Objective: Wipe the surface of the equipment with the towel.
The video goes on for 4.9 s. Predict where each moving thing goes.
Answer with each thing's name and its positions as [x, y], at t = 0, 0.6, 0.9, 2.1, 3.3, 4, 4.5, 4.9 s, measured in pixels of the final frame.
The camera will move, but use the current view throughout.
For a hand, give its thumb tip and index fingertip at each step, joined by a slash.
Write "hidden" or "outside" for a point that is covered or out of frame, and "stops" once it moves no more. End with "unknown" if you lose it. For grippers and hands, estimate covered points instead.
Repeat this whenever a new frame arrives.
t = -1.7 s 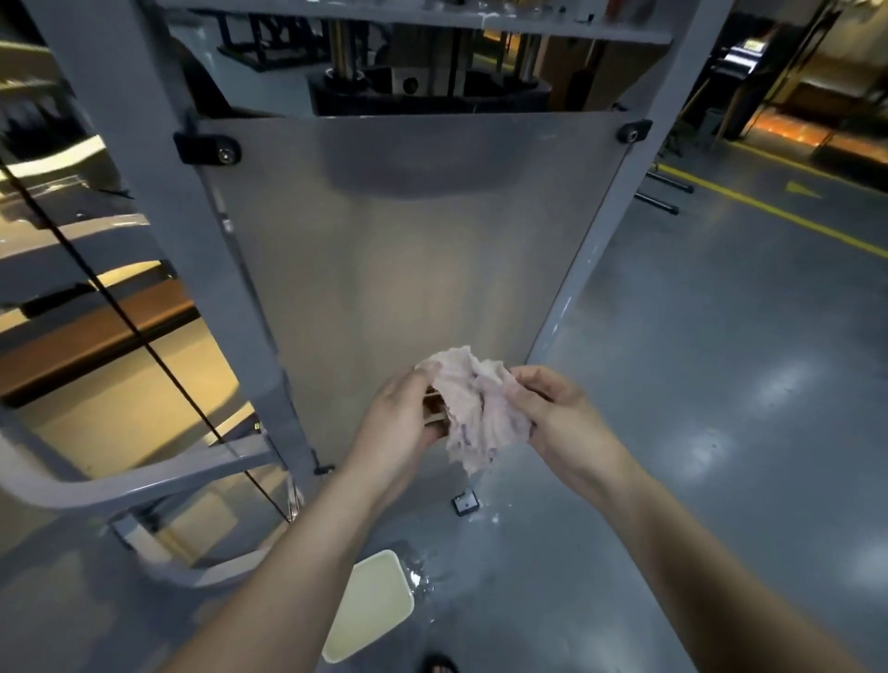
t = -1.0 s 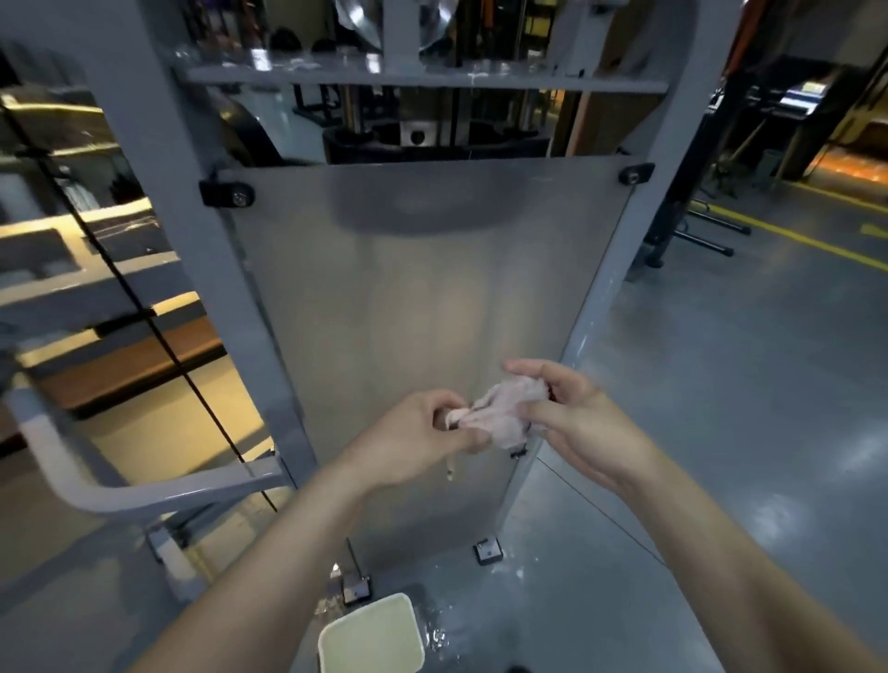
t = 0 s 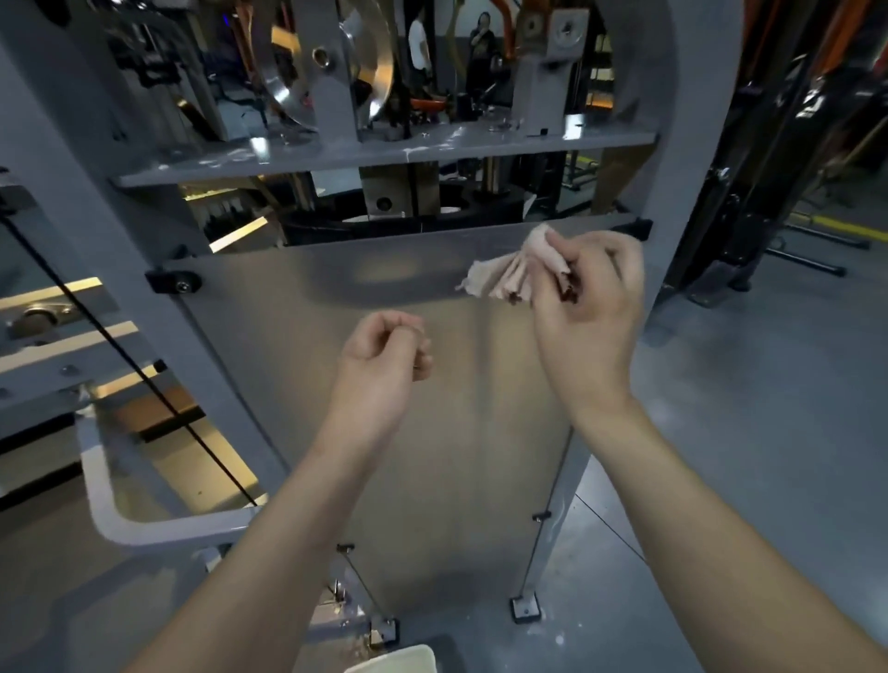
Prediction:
small pale pink towel: [522, 269] [387, 274] [432, 268] [668, 321] [614, 393] [611, 393] [615, 391] [599, 432]
left hand: [410, 334]/[424, 329] [309, 350]/[326, 350] [334, 359]/[351, 360] [609, 379]/[625, 375] [597, 315]/[596, 210] [594, 386]/[624, 322] [554, 405]/[594, 347] [556, 407]/[587, 353]
right hand: [549, 266]/[548, 256] [412, 262]/[404, 240] [455, 246]/[449, 232] [673, 333]/[670, 312] [624, 398]/[615, 391] [617, 399]/[607, 390] [629, 397]/[619, 393] [611, 441]/[602, 430]

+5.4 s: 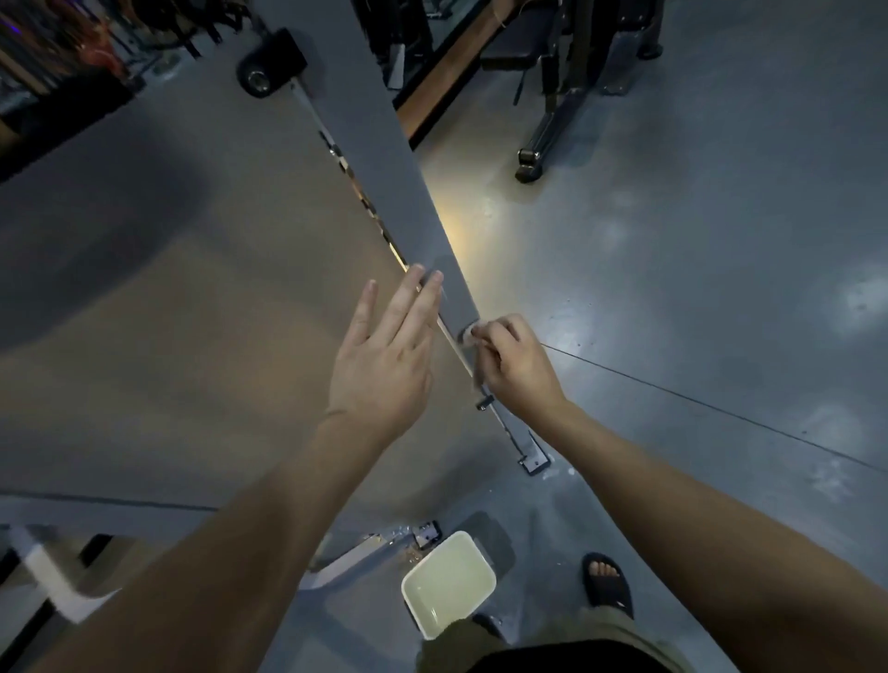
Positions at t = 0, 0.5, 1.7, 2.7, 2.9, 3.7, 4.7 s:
small pale pink towel: [473, 337] [474, 371] [475, 365] [460, 322] [437, 275] [476, 352] [475, 346]
left hand: [417, 351]/[430, 281] [444, 360]/[439, 350] [448, 368]/[458, 357] [382, 331]/[390, 316] [392, 318]/[404, 295] [408, 341]/[433, 289] [432, 364]/[453, 310]
right hand: [486, 346]/[474, 338] [485, 344]/[482, 345] [492, 361]/[490, 352] [469, 341]/[457, 336] [449, 300]/[441, 292] [490, 367]/[476, 369] [485, 348]/[470, 357]

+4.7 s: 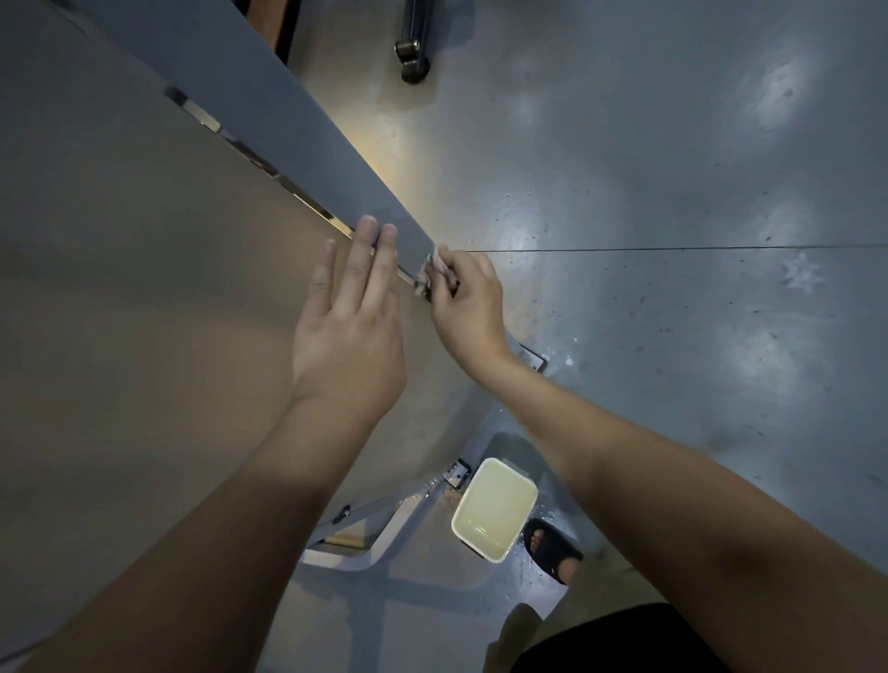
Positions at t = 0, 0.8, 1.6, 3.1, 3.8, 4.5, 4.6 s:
small pale pink towel: [433, 271] [458, 296] [473, 311] [490, 315] [494, 322] [497, 329] [493, 330]
left hand: [390, 310]/[388, 233] [421, 320]/[402, 260] [425, 324]/[441, 266] [459, 350]/[470, 304] [455, 346]/[463, 327] [456, 356]/[465, 323] [454, 354]/[463, 323]
right hand: [446, 269]/[432, 286] [470, 304]/[458, 310] [480, 298]/[475, 309] [487, 314]/[488, 319] [491, 325]/[493, 329] [496, 332]/[494, 335] [494, 333]/[490, 336]

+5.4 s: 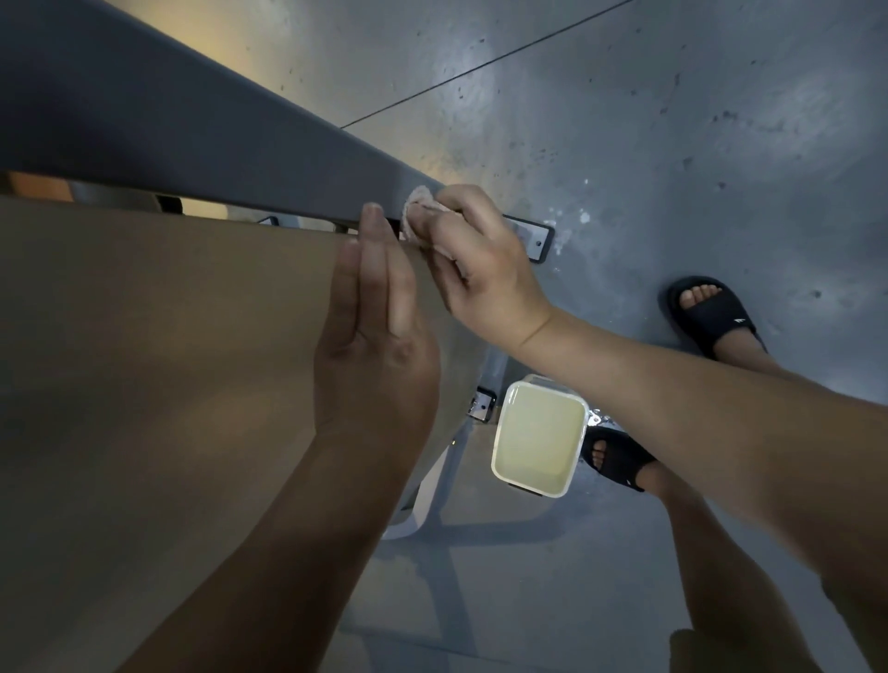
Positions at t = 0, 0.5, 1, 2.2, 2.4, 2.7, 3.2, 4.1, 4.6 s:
small pale pink towel: [419, 212] [456, 222] [476, 224] [463, 214] [472, 221] [451, 217] [454, 222] [567, 274] [556, 278]
left hand: [387, 304]/[372, 228] [387, 313]/[369, 227] [394, 313]/[366, 228] [394, 309]/[372, 237] [395, 315]/[375, 237] [397, 312]/[378, 237] [410, 315]/[377, 247] [558, 293]/[547, 251] [522, 275]/[541, 271]
right hand: [448, 232]/[427, 218] [465, 231]/[460, 244] [481, 231]/[473, 240] [468, 217]/[453, 230] [480, 229]/[465, 234] [467, 218]/[454, 228] [457, 228]/[447, 239] [573, 282]/[564, 264] [591, 246]/[569, 257]

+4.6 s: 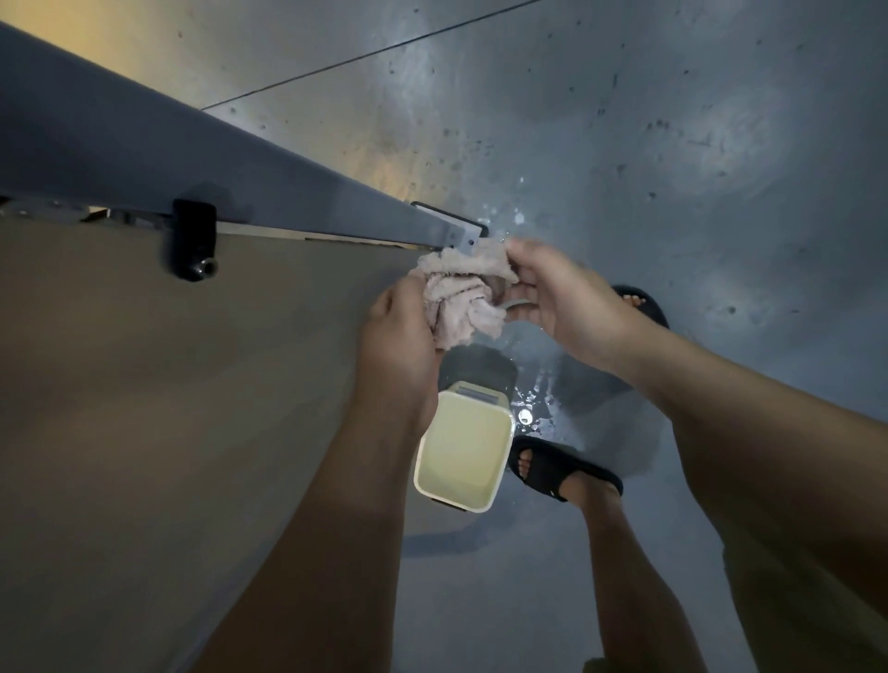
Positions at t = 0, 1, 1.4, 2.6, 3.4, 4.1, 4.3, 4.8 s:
small pale pink towel: [463, 290] [522, 289] [509, 288] [386, 212] [292, 197] [94, 147] hidden hidden
left hand: [422, 284]/[448, 279] [484, 304]/[501, 305] [505, 305]/[511, 290] [371, 334]/[380, 286] [247, 394]/[190, 302] unknown
right hand: [503, 254]/[481, 265] [541, 263]/[521, 238] [511, 280]/[505, 255] [384, 204]/[376, 232] [312, 184]/[317, 247] [73, 68]/[143, 208] unknown

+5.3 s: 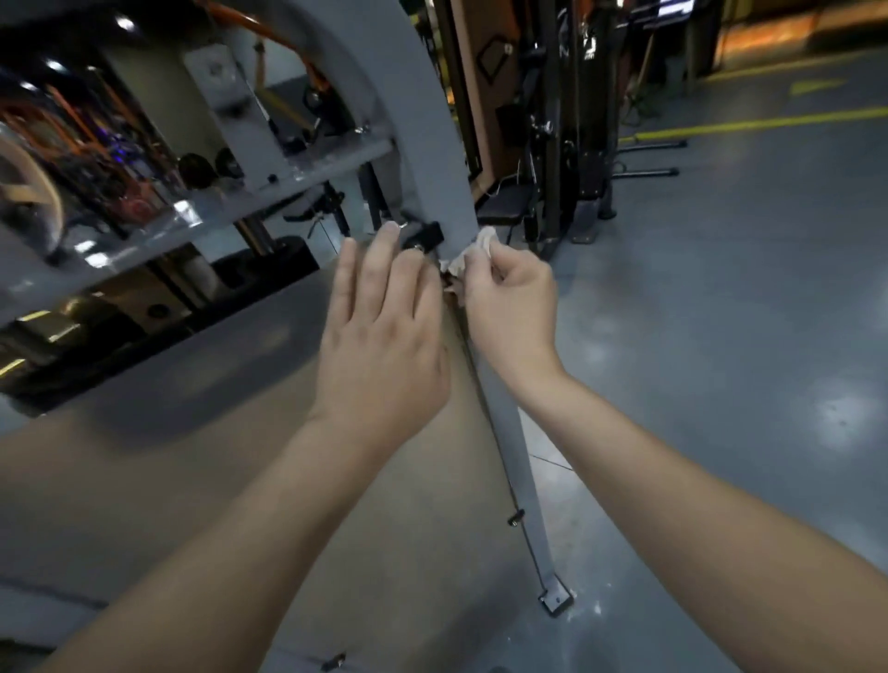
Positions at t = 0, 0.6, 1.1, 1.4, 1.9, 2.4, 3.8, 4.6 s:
small pale pink towel: [470, 255] [444, 214] [469, 242] [453, 167] [481, 271] [434, 509] outside outside
left hand: [420, 329]/[415, 264] [406, 312]/[373, 230] [415, 305]/[374, 232] [417, 307]/[376, 229] [415, 324]/[382, 230] [399, 539]/[390, 500] outside outside
right hand: [485, 245]/[481, 291] [458, 235]/[452, 188] [464, 253]/[464, 247] [473, 183]/[453, 137] [491, 281]/[459, 262] [434, 501]/[437, 520] outside outside

